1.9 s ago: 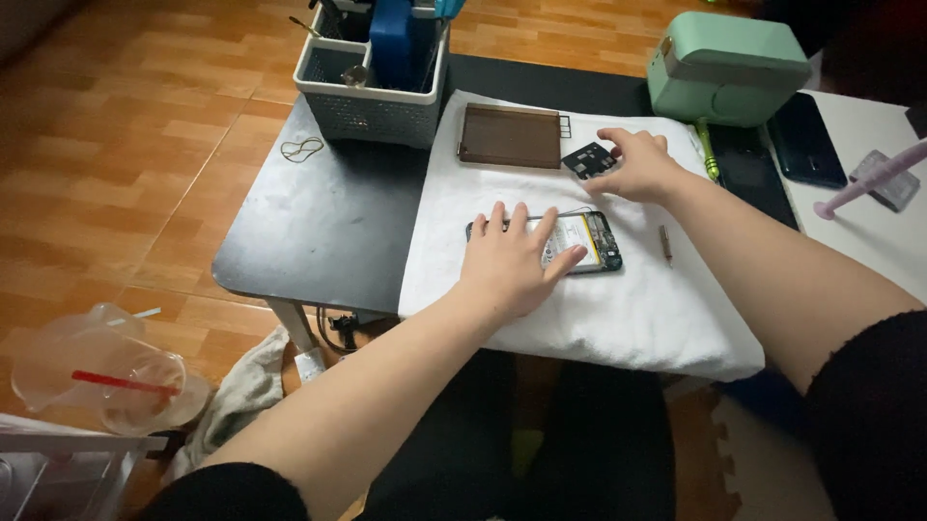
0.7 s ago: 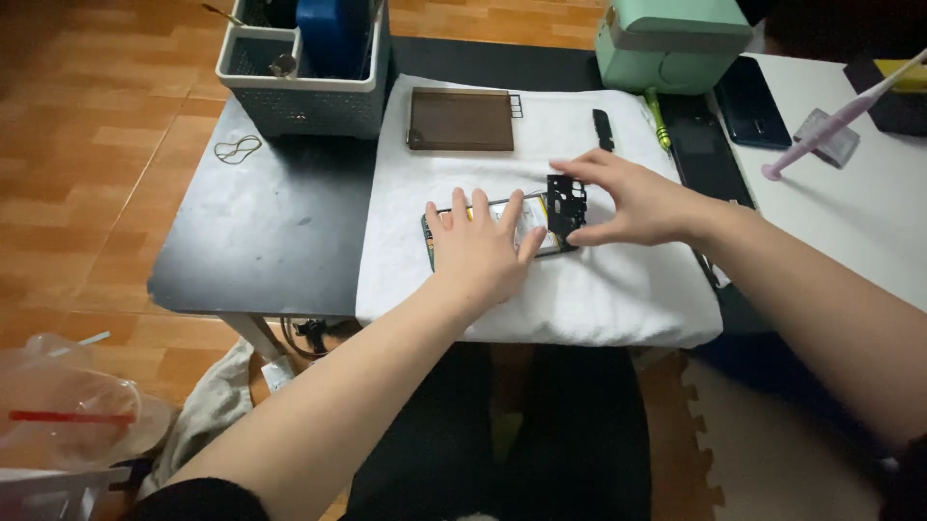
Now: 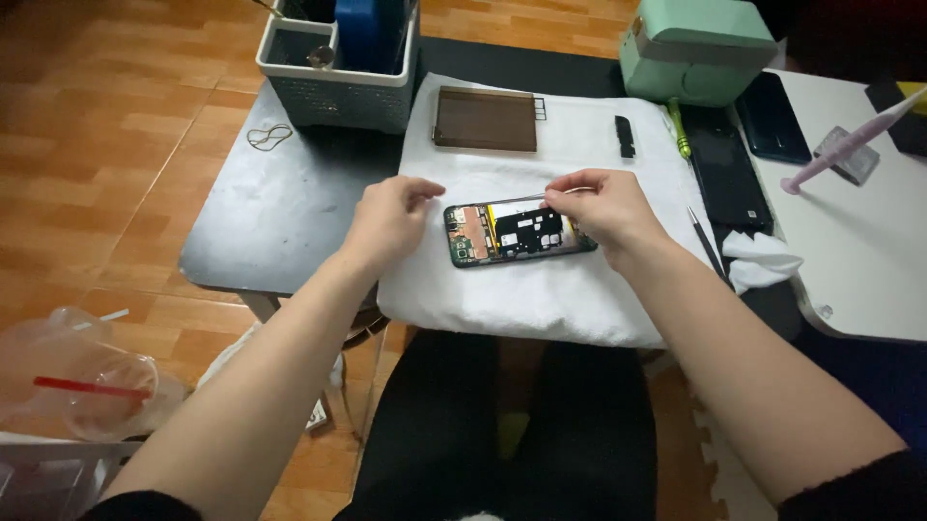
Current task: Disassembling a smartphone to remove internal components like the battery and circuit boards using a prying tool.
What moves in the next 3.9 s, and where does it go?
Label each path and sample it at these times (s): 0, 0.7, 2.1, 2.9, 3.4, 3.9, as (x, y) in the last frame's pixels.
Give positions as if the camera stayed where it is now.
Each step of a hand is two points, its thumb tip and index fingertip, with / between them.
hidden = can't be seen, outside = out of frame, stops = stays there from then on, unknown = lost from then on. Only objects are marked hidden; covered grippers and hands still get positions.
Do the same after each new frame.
wide black motherboard cover plate: (529, 230) (469, 235) stops
left hand: (420, 201)/(438, 188) (461, 238)/(453, 204) (468, 253)/(454, 209) stops
right hand: (545, 195)/(549, 189) (498, 235)/(488, 225) (490, 218)/(484, 205) (490, 200)/(487, 197) stops

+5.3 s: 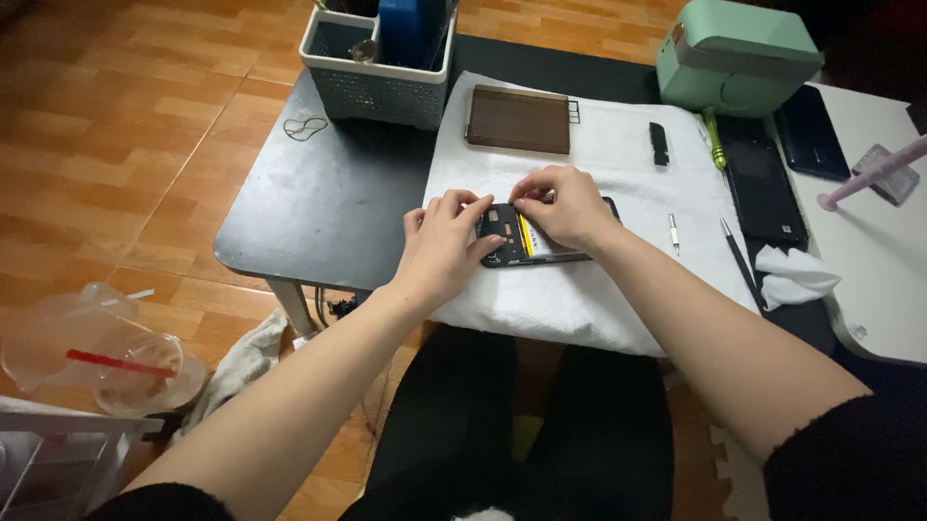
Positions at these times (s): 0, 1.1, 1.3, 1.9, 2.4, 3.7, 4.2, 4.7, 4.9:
opened smartphone with exposed battery: (545, 233) (546, 233) (546, 233) (546, 233) (553, 227) (567, 231) stops
wide black motherboard cover plate: (500, 234) (510, 231) (511, 231) (520, 236) stops
narrow black speaker cover: (659, 143) (659, 143) (659, 143) (659, 143) (659, 143) (659, 143) (662, 138) (644, 133) (616, 197)
left hand: (495, 240)/(489, 198) (522, 243)/(499, 208) (525, 246)/(511, 204) (520, 245)/(513, 210) (521, 250)/(513, 212) (523, 250)/(506, 199) (502, 243)/(511, 203) (509, 244)/(528, 212) (512, 238)/(537, 205)
right hand: (518, 203)/(510, 194) (527, 201)/(522, 195) (532, 204)/(528, 192) (604, 207)/(607, 194) (575, 237)/(586, 197) (645, 205)/(659, 198) (661, 152)/(672, 149) (667, 133)/(661, 141) (637, 201)/(641, 200)

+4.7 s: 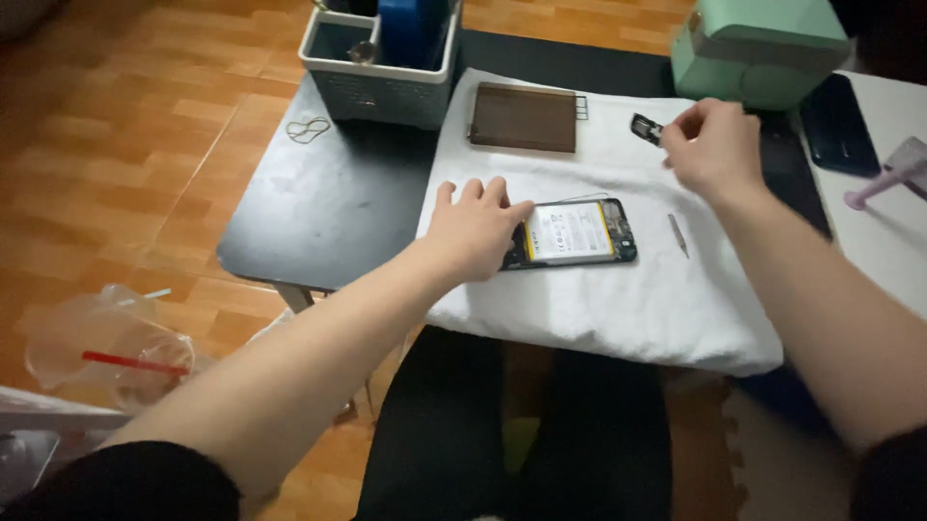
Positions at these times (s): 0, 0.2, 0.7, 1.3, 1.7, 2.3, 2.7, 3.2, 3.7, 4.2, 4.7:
narrow black speaker cover: (649, 130) (615, 199) (621, 226) (613, 218) (616, 228) stops
left hand: (507, 247)/(528, 214) (510, 241)/(536, 206) (507, 244)/(561, 204) (499, 252)/(590, 201) (506, 261)/(587, 199) (495, 251)/(588, 205) (491, 245)/(586, 203) (506, 250)/(590, 197) (496, 248)/(592, 204) (510, 249)/(604, 191) (486, 251)/(595, 198)
right hand: (674, 129)/(668, 138) (639, 202)/(644, 201) (611, 232)/(625, 223) (615, 248)/(614, 220) (631, 258)/(615, 222) (621, 248)/(594, 208) (609, 257)/(597, 198) (605, 257)/(607, 196) (606, 257)/(606, 203) (612, 257)/(612, 195) (610, 259)/(603, 200)

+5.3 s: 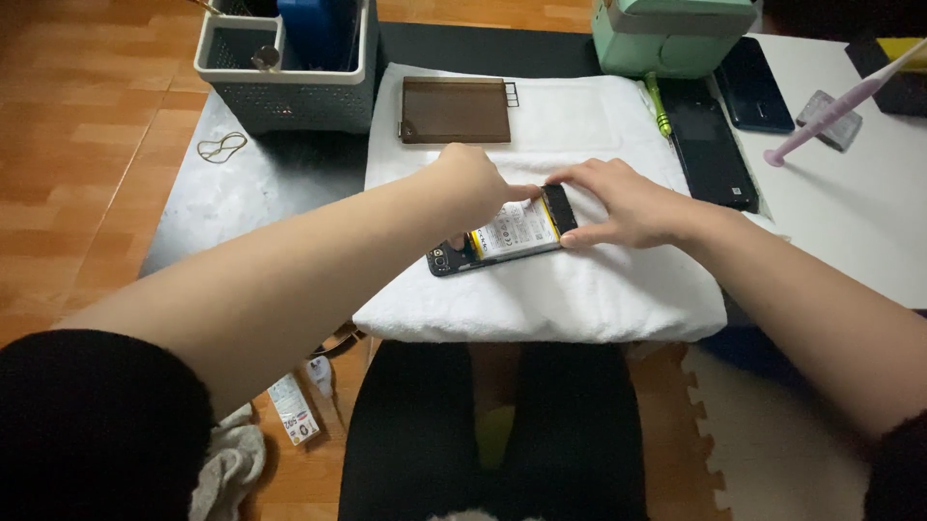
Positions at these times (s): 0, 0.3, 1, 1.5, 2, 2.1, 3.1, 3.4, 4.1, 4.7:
narrow black speaker cover: (561, 211) (575, 192) (589, 233) (592, 229) (594, 224) (592, 219) (581, 217) (578, 217) (592, 227) (603, 181)
left hand: (444, 241)/(528, 195) (443, 240)/(533, 191) (443, 241)/(553, 199) (438, 246)/(551, 196) (438, 245)/(546, 192) stops
right hand: (559, 241)/(547, 182) (569, 223)/(576, 168) (582, 240)/(563, 221) (578, 232)/(563, 203) (565, 226)/(572, 213) (561, 226)/(569, 215) (561, 218)/(550, 205) (560, 218)/(549, 212) (565, 221)/(556, 194) (604, 190)/(582, 170)

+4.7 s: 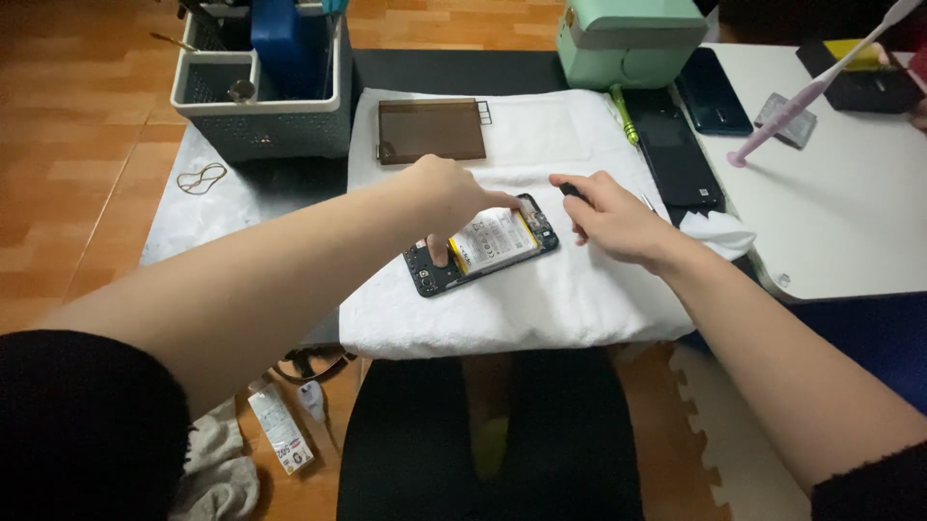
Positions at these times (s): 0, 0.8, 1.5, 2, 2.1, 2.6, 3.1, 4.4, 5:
narrow black speaker cover: (574, 192) (537, 217) (535, 216) (527, 210) (528, 209) (526, 209) (534, 221) stops
left hand: (423, 263)/(518, 206) (437, 273)/(509, 202) (439, 267)/(488, 202) (440, 268)/(488, 203) (439, 268)/(488, 203) (438, 266)/(487, 204) (448, 268)/(484, 191) (514, 223)/(518, 202) (524, 223)/(513, 216)
right hand: (576, 201)/(554, 182) (527, 205)/(530, 193) (527, 198)/(528, 189) (517, 203)/(528, 184) (521, 208)/(529, 188) (518, 207)/(525, 194) (522, 209)/(529, 193) (546, 227)/(535, 200) (539, 236)/(541, 214)

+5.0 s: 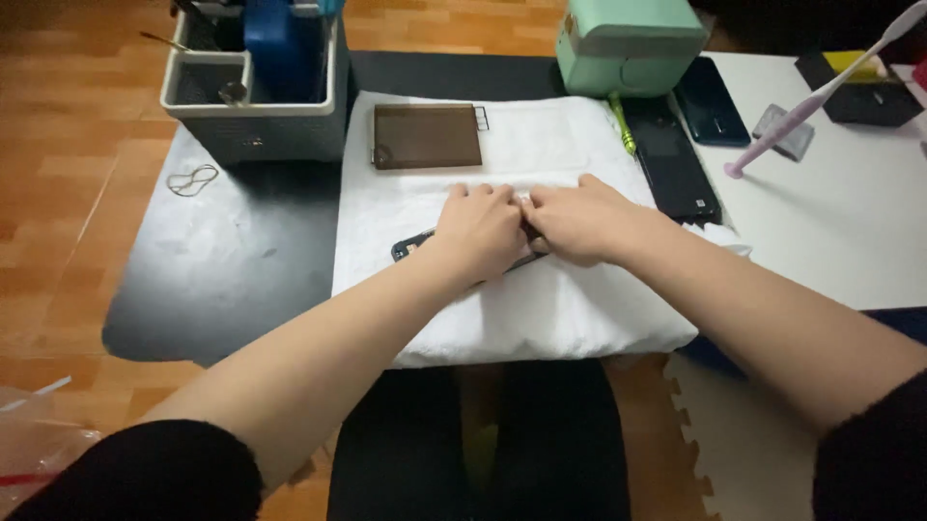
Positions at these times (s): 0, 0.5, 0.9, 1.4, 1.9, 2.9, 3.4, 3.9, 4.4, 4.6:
left hand: (519, 232)/(508, 224) (488, 317)/(443, 222) (477, 299)/(442, 228) (466, 291)/(461, 212) (431, 260)/(435, 227) (433, 259)/(428, 239) (430, 241)/(433, 229) (432, 238)/(429, 236) stops
right hand: (535, 244)/(536, 222) (540, 248)/(517, 207) (544, 248)/(528, 200) (554, 265)/(541, 223) (513, 232)/(493, 192) (391, 163)/(399, 167) (406, 136)/(407, 135) (435, 224)/(438, 220) (440, 231)/(444, 231) (445, 230)/(444, 231)

